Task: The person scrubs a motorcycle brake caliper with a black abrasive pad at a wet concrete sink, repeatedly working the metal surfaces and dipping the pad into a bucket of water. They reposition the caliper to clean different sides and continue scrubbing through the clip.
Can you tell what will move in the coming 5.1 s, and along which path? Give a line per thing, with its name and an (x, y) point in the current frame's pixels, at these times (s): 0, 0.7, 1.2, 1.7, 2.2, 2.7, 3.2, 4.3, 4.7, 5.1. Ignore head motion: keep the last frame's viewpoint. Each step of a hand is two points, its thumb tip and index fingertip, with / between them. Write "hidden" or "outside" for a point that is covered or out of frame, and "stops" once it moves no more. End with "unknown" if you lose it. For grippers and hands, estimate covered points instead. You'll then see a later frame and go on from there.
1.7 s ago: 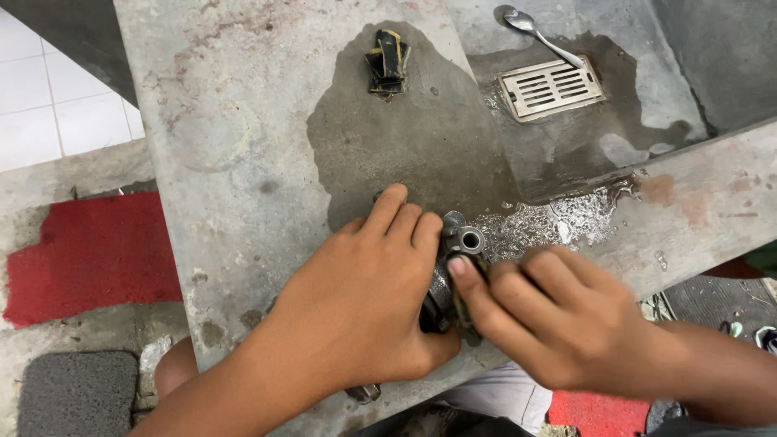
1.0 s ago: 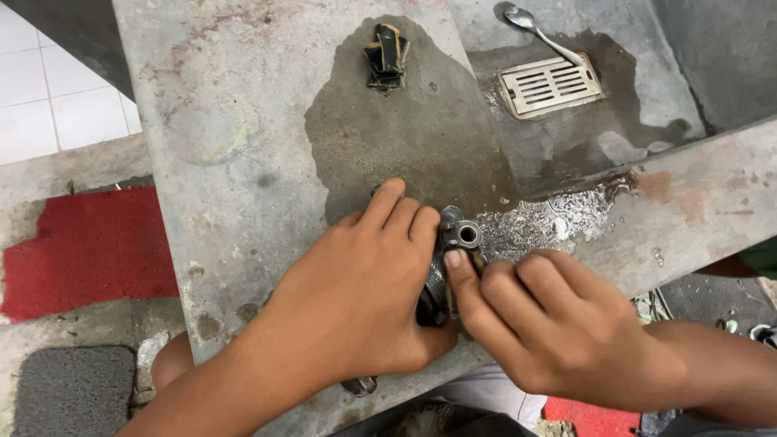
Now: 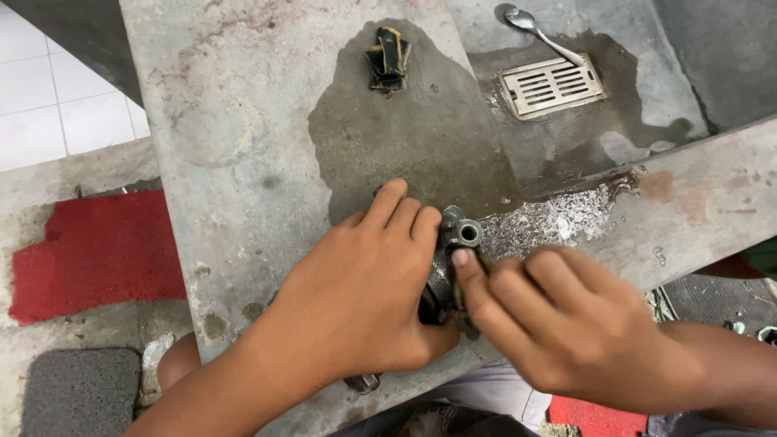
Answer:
black abrasive pad: (471, 282) (474, 279) (473, 269) (464, 273) (576, 127) (583, 132) (591, 147) (616, 146) (613, 154) (596, 217)
left hand: (444, 315)/(416, 241) (448, 316)/(415, 238) (447, 316)/(414, 241) (443, 321)/(415, 237) (459, 306)/(440, 206) (450, 255)/(446, 217) (439, 255)/(447, 217) (439, 252)/(446, 216) (445, 250)/(451, 216) (431, 242)/(443, 215)
right hand: (494, 284)/(478, 262) (509, 282)/(481, 261) (494, 275)/(464, 250) (480, 268)/(466, 250) (588, 141)/(584, 122) (573, 129)/(573, 116) (580, 128)/(578, 117) (654, 133)/(595, 126) (623, 169)/(608, 146) (544, 235)/(542, 210)

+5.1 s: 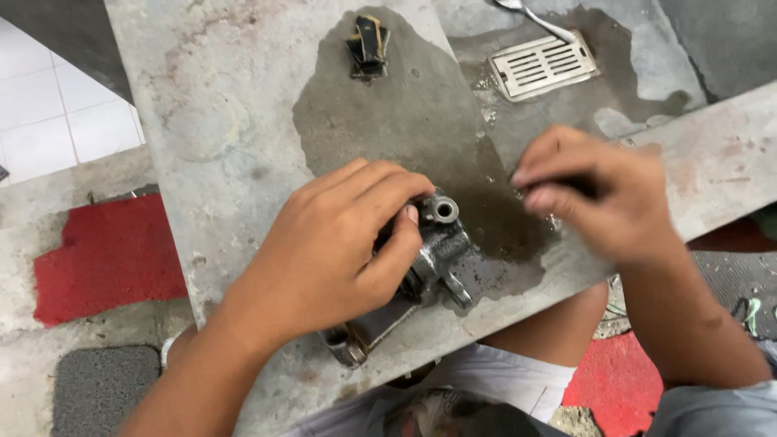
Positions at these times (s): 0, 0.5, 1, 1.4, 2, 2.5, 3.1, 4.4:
black abrasive pad: (575, 186) (498, 251) (504, 248) (485, 248) stops
left hand: (410, 216)/(421, 190) (412, 219)/(424, 203) (415, 220)/(425, 204) (423, 227)/(423, 216) (428, 255)/(424, 222) (448, 296)/(433, 216) stops
right hand: (526, 208)/(523, 183) (516, 250)/(462, 242) (533, 237)/(469, 230) (520, 240)/(460, 227) (516, 249)/(464, 239) (512, 255)/(461, 237) (505, 258)/(466, 241) (527, 255)/(468, 240)

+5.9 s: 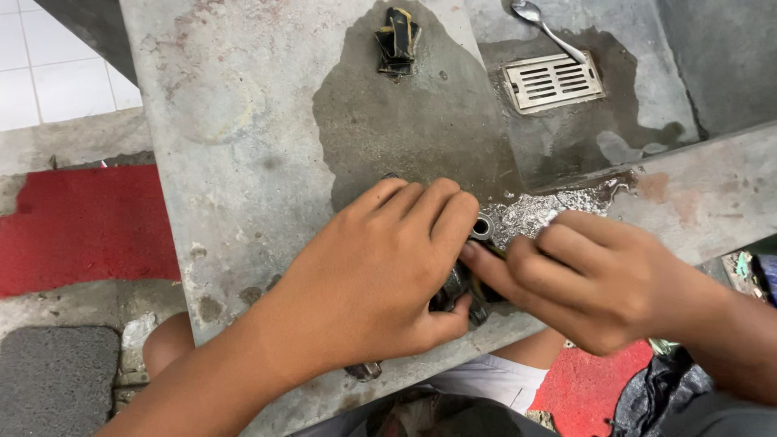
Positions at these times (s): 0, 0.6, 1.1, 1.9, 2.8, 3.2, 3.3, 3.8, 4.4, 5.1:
black abrasive pad: (490, 269) (508, 293) (493, 263) (486, 266) (485, 270) (481, 274) (483, 273) (483, 271) (494, 269) (480, 267)
right hand: (531, 271)/(477, 245) (550, 290)/(509, 265) (533, 257)/(477, 243) (520, 263)/(477, 246) (524, 272)/(481, 248) (524, 277)/(483, 246) (526, 278)/(486, 249) (516, 266)/(479, 247) (530, 277)/(488, 250) (518, 273)/(476, 245)

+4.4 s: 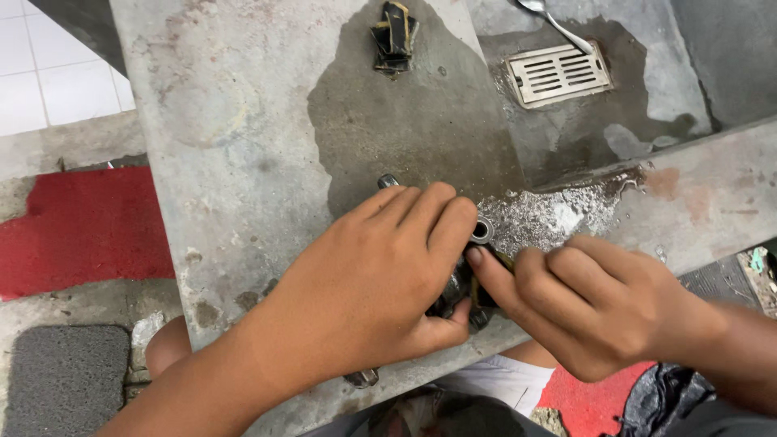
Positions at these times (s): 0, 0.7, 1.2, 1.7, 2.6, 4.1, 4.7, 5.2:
dark metal brake caliper: (432, 283) (431, 283) (426, 278) (423, 276) (421, 274) (438, 282) (442, 287) (449, 286)
black abrasive pad: (494, 267) (480, 266) (580, 117) (550, 112) (564, 112) (515, 262) stops
left hand: (461, 307)/(455, 227) (458, 305)/(453, 228) (463, 322)/(426, 215) (450, 328)/(467, 219) (486, 296)/(401, 220) (471, 315)/(446, 217) (471, 326)/(449, 223) (474, 323)/(451, 235)
right hand: (531, 275)/(488, 247) (519, 271)/(474, 243) (600, 115)/(580, 79) (560, 115)/(547, 87) (543, 107)/(542, 82) (542, 258)/(483, 249) (555, 261)/(489, 252) (553, 263)/(496, 256)

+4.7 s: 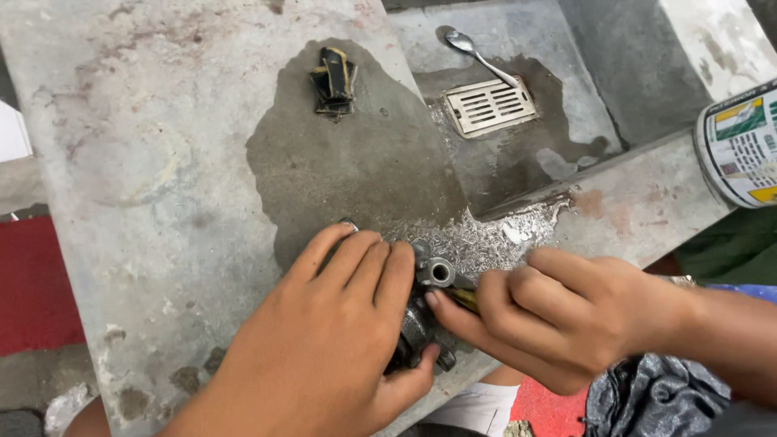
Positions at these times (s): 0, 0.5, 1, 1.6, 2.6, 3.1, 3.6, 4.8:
dark metal brake caliper: (396, 325) (402, 324) (400, 326) (399, 325) (400, 327) (398, 327) (396, 323) (371, 328)
black abrasive pad: (464, 297) (463, 294) (456, 301) (454, 303) (470, 308) (470, 303) (448, 292) hidden
left hand: (428, 362)/(397, 260) (431, 358)/(400, 272) (427, 356)/(396, 270) (411, 384)/(391, 257) (408, 379)/(387, 257) (405, 374)/(388, 253) (408, 371)/(389, 254) (408, 364)/(374, 245)
right hand: (499, 287)/(437, 285) (498, 288)/(445, 288) (497, 304)/(441, 291) (501, 309)/(446, 293) (494, 302)/(441, 287) (500, 298)/(443, 286) (485, 290)/(432, 288) unknown

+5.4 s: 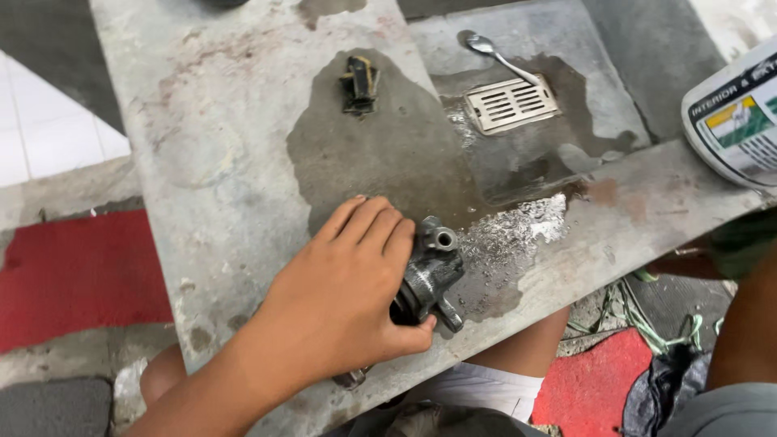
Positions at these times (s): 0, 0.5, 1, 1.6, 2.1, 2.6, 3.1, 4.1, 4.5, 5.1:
dark metal brake caliper: (406, 288) (411, 284) (414, 288) (414, 284) (414, 282) (410, 283) (410, 279) (417, 290) stops
black abrasive pad: hidden (723, 1) (538, 78) (481, 108) (513, 99) (548, 90) (559, 81) (479, 274) (475, 279) (471, 275)
white wall putty bucket: (624, 98) (588, 73) (520, 107) stops

